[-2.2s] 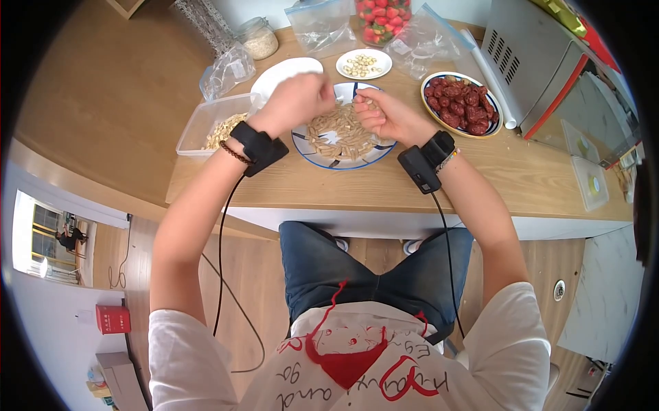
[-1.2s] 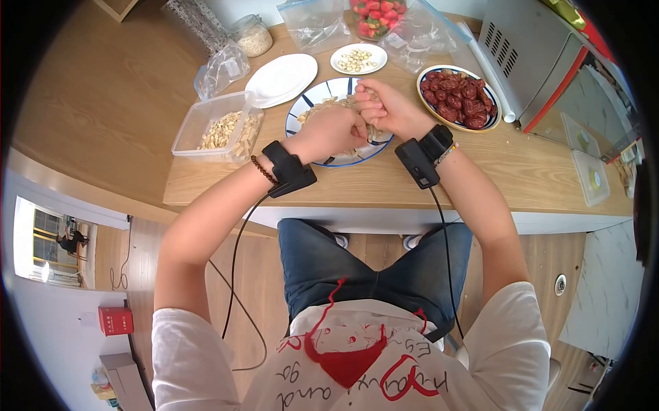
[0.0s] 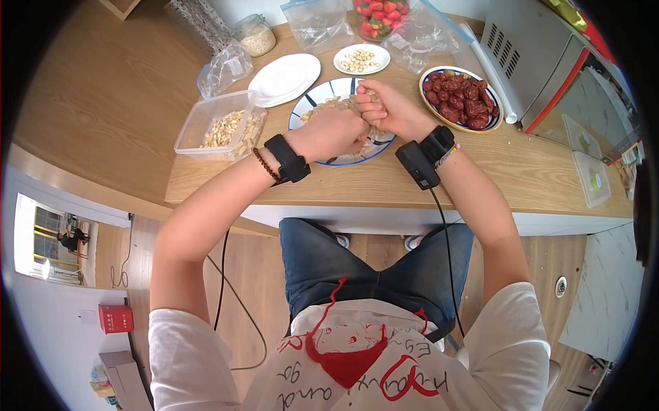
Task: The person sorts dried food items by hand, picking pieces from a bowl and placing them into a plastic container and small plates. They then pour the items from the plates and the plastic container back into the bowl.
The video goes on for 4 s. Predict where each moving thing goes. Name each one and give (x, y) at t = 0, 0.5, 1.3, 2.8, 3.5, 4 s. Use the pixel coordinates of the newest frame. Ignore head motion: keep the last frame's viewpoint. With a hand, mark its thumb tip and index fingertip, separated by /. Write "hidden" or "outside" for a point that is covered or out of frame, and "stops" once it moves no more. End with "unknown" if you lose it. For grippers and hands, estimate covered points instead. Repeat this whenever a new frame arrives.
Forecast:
left hand: (356, 142)/(352, 140) (363, 142)/(362, 142) (361, 95)/(363, 85) (357, 152)/(357, 154) (351, 136)/(345, 134) (338, 86)/(338, 85)

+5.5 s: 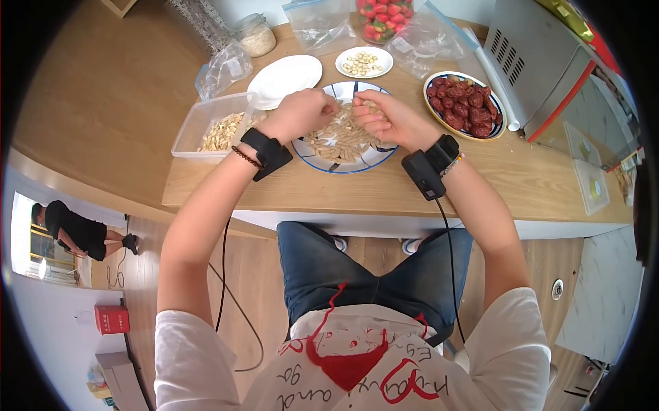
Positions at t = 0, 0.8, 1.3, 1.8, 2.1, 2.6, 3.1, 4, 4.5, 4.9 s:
left hand: (330, 118)/(331, 113) (361, 98)/(363, 82) (331, 104)/(332, 102) (327, 101)/(323, 97) (359, 92)/(361, 84) (336, 106)/(340, 102) (334, 96)/(330, 92) (335, 114)/(335, 112) (343, 119)/(339, 113) (340, 119)/(332, 115)

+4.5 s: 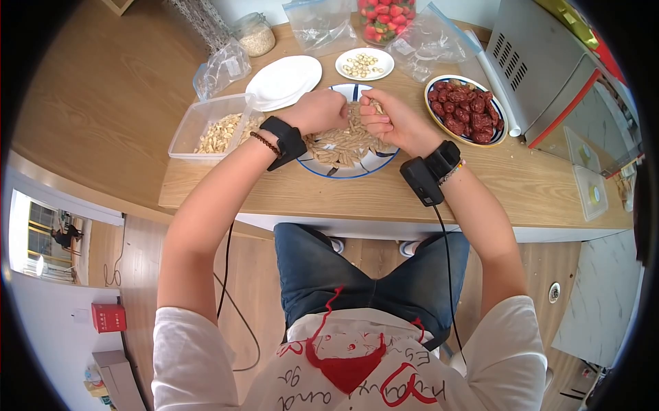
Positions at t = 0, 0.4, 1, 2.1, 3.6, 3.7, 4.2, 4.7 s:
handful of pale dried slices: (376, 107) (376, 107) (377, 111) (378, 108) (384, 107) (383, 109) (390, 102) (386, 103)
left hand: (343, 122)/(338, 116) (339, 123)/(331, 118) (355, 99)/(353, 93) (345, 134)/(345, 130) (374, 97)/(377, 89) (368, 98)/(373, 92) (349, 126)/(352, 119) (336, 131)/(341, 122)
right hand: (364, 95)/(366, 103) (363, 97)/(365, 104) (360, 98)/(364, 104) (364, 97)/(367, 103) (376, 91)/(367, 89) (378, 91)/(370, 89) (377, 88)/(383, 94) (374, 89)/(378, 95)

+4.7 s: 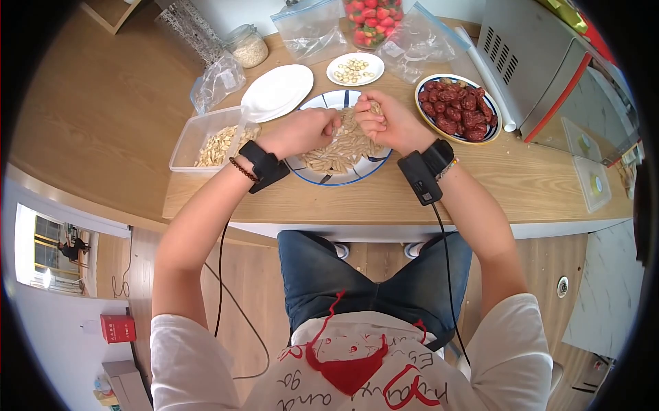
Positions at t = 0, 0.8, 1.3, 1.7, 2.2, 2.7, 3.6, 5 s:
left hand: (328, 139)/(333, 129) (318, 133)/(324, 126) (324, 134)/(321, 130) (335, 133)/(337, 129) (334, 118)/(328, 114) (348, 95)/(347, 91) (344, 132)/(341, 130) (326, 138)/(326, 131)

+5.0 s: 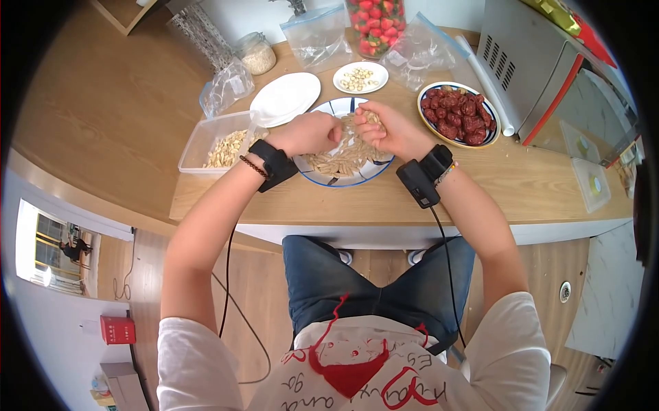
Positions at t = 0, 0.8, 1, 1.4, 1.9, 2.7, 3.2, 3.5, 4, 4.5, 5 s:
left hand: (333, 142)/(333, 136) (301, 138)/(305, 129) (306, 138)/(308, 132) (311, 136)/(309, 131) (354, 110)/(351, 103) (306, 142)/(308, 138) (316, 147)/(317, 142) (319, 144)/(320, 140) (358, 116)/(356, 108) (330, 141)/(327, 139) (345, 106)/(346, 100)
right hand: (361, 105)/(362, 113) (359, 109)/(361, 116) (359, 109)/(361, 115) (360, 108)/(361, 115) (354, 112)/(352, 119) stops

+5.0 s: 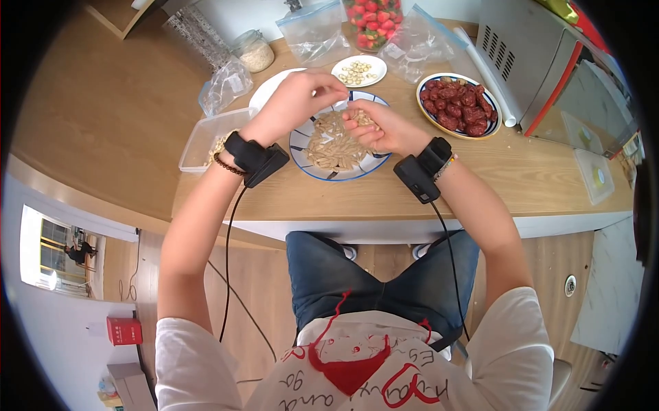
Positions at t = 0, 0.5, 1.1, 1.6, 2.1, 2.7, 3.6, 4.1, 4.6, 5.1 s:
left hand: (342, 99)/(343, 94) (310, 134)/(312, 129) (313, 99)/(312, 97) (316, 119)/(318, 117) (315, 127)/(317, 126) (316, 138)/(315, 133) (301, 152)/(301, 146) (309, 129)/(307, 124) (315, 137)/(313, 137) (312, 151)/(313, 148)

